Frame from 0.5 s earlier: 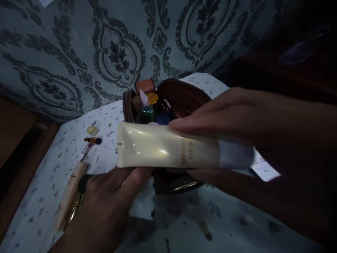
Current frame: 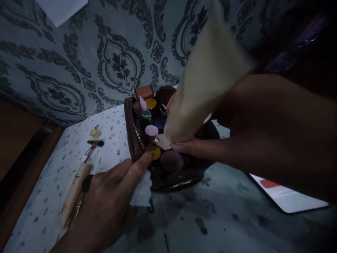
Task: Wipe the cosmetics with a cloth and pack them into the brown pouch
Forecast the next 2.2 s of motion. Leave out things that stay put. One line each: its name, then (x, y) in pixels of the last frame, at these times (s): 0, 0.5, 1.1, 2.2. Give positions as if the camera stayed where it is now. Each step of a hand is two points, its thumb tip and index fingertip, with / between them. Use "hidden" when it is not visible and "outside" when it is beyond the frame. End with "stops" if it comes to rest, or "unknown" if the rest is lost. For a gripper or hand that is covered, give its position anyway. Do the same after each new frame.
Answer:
cream cosmetic tube with white cap: (203, 84) (173, 140) (155, 153) (158, 157)
right hand: (170, 143)/(173, 129) (161, 165)/(161, 152) (156, 169)/(157, 159) (158, 156)/(161, 161)

